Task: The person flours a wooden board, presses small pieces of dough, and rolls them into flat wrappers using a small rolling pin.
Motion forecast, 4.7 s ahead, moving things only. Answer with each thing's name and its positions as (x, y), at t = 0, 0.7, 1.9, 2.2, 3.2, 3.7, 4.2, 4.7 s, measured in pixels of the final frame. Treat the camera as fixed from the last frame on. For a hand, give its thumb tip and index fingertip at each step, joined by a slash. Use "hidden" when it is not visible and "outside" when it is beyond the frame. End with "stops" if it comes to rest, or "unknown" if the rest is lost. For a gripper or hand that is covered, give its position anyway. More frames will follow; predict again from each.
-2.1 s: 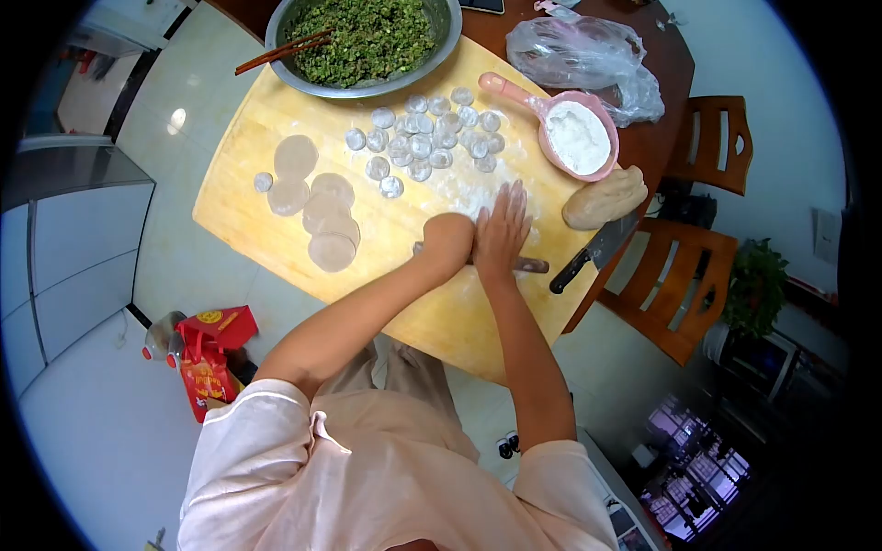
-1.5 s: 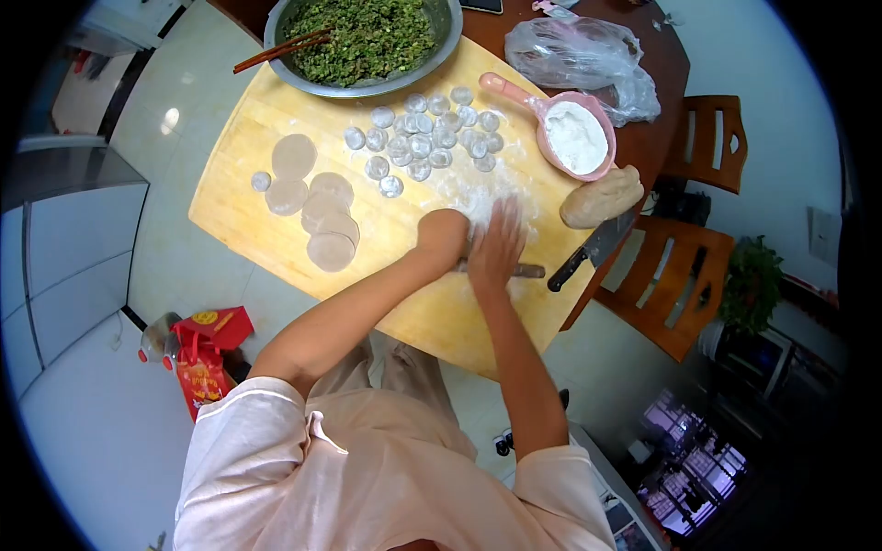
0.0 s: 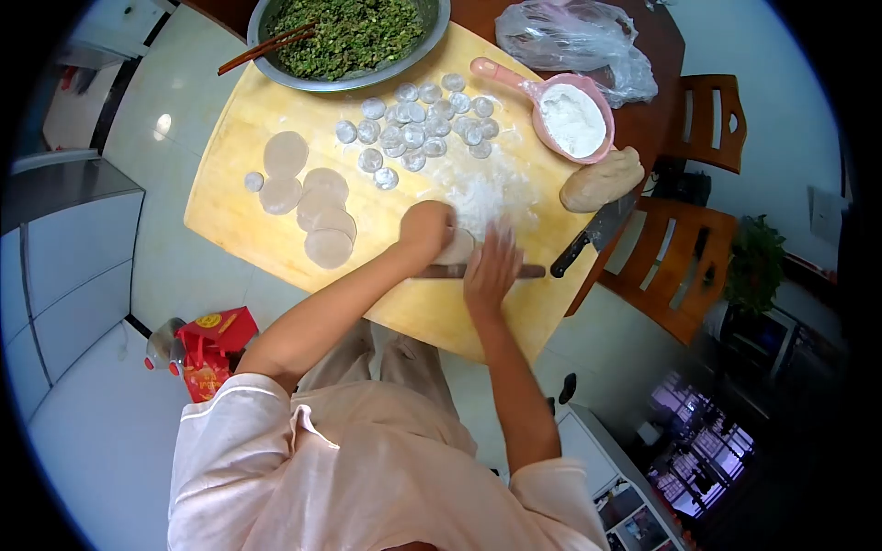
small wooden rolling pin: (477, 271) (476, 262) (481, 251) (472, 290) (504, 275) (479, 277) (476, 269) (475, 260)
round dough wrapper: (455, 247) (450, 240) (455, 235) (365, 257) (330, 250) stops
round floured dough piece: (386, 178) (386, 178) (386, 178) (386, 178) (395, 195) (459, 254) (455, 247) hidden
left hand: (446, 231)/(446, 229) (435, 230)/(431, 228) (443, 232)/(439, 232) (359, 250)/(361, 244) (394, 198)/(390, 193) (454, 250)/(454, 246) (447, 245)/(443, 243) (450, 240)/(447, 238)
right hand: (478, 250)/(494, 223) (478, 232)/(491, 206) (475, 219)/(489, 193) (468, 300)/(472, 279) (500, 284)/(509, 267) (469, 258)/(488, 232) (472, 241)/(489, 213) (476, 222)/(495, 195)

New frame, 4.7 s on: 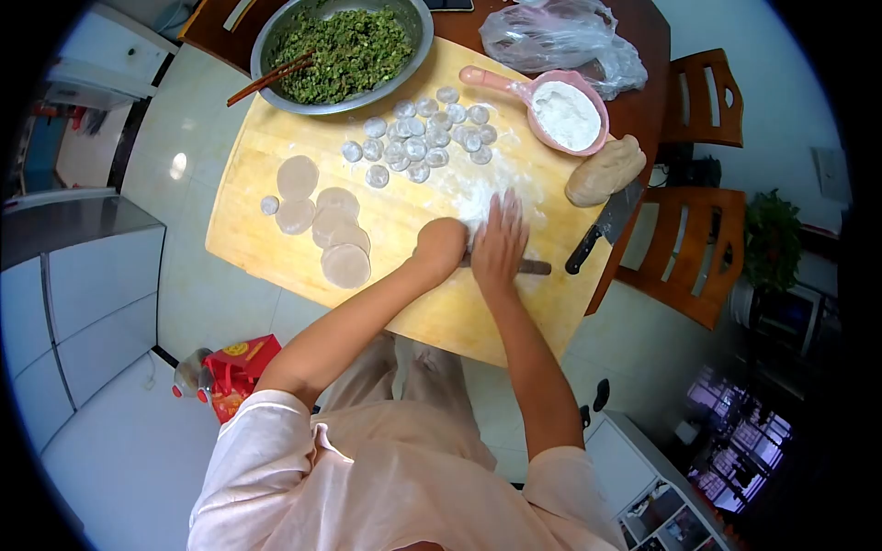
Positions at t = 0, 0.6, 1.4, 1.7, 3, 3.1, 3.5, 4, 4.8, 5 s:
small wooden rolling pin: (487, 262) (485, 261) (482, 252) (477, 282) (473, 284) (472, 288) (471, 281) (470, 278) (476, 244) (469, 283)
round floured dough piece: hidden hidden hidden (455, 260) (447, 260) (444, 258) (446, 257) (447, 254) (440, 252) (439, 251)
left hand: (461, 246)/(459, 244) (457, 240)/(454, 239) (455, 241)/(451, 238) (448, 250)/(444, 250) (437, 236)/(433, 238) (430, 243)/(432, 243) (437, 235)/(435, 234) (434, 235)/(431, 234) (441, 230)/(440, 227) (428, 231)/(427, 228)
right hand: (484, 225)/(499, 197) (482, 220)/(498, 191) (474, 212)/(490, 183) (470, 264)/(485, 233) (466, 266)/(479, 235) (467, 275)/(477, 244) (466, 261)/(478, 231) (463, 253)/(474, 225) (461, 196)/(479, 170) (458, 269)/(471, 240)

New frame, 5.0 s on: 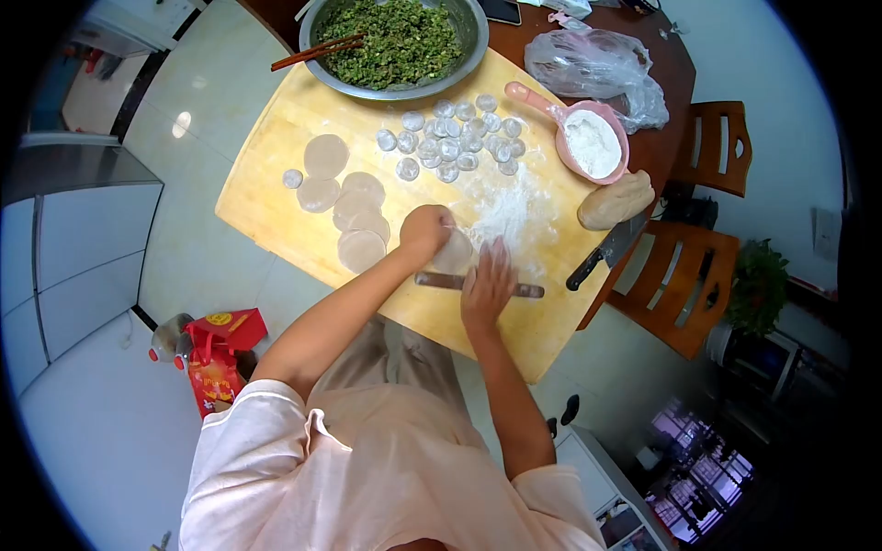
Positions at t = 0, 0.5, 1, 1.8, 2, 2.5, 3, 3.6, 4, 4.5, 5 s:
small wooden rolling pin: (480, 285) (478, 282) (478, 284) (475, 288) (476, 287) (496, 274) (499, 275) (496, 274) (492, 278) (495, 257) (494, 254)
round floured dough piece: (452, 251) (449, 244) (449, 240) (365, 253) (360, 233) (354, 192) stops
round floured dough piece: (408, 169) (408, 169) (408, 169) (408, 169) (408, 169) (410, 160) (442, 208) hidden hidden hidden hidden
left hand: (447, 230)/(446, 227) (446, 229)/(444, 226) (444, 225)/(442, 224) (377, 301)/(376, 272) (381, 293)/(373, 258) (410, 172)/(412, 168) (442, 218)/(444, 213) (434, 228)/(434, 224) (431, 234)/(426, 227) (484, 244)/(482, 242) (484, 241)/(481, 237)
right hand: (470, 270)/(487, 245) (472, 265)/(485, 240) (468, 266)/(481, 242) (468, 298)/(472, 277) (483, 300)/(485, 279) (503, 287)/(506, 269) (500, 284)/(505, 267) (499, 285)/(504, 268) (495, 289)/(503, 270) (511, 228)/(524, 201) (507, 220)/(522, 194)

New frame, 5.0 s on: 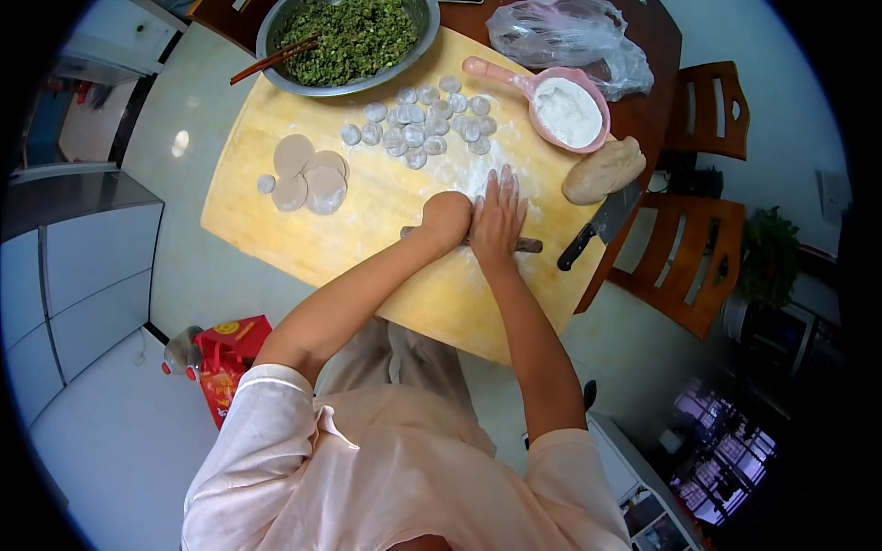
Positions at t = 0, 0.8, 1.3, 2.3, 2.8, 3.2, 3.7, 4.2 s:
small wooden rolling pin: (471, 238) (470, 253) (466, 247) (464, 240) (461, 240) (460, 260) (458, 259) (456, 272)
round floured dough piece: hidden (458, 237) (456, 237) hidden hidden (443, 238) (441, 238) (434, 235)
left hand: (462, 226)/(459, 222) (450, 232)/(448, 231) (450, 230)/(447, 228) (440, 228)/(436, 224) (442, 227)/(441, 222) (434, 230)/(430, 228) (424, 224)/(422, 225) (423, 217)/(423, 215)
right hand: (482, 201)/(495, 172) (474, 225)/(487, 196) (468, 219)/(483, 188) (463, 199)/(478, 171) (462, 196)/(477, 168) (460, 235)/(475, 208) (457, 240)/(472, 212) (455, 257)/(467, 229)

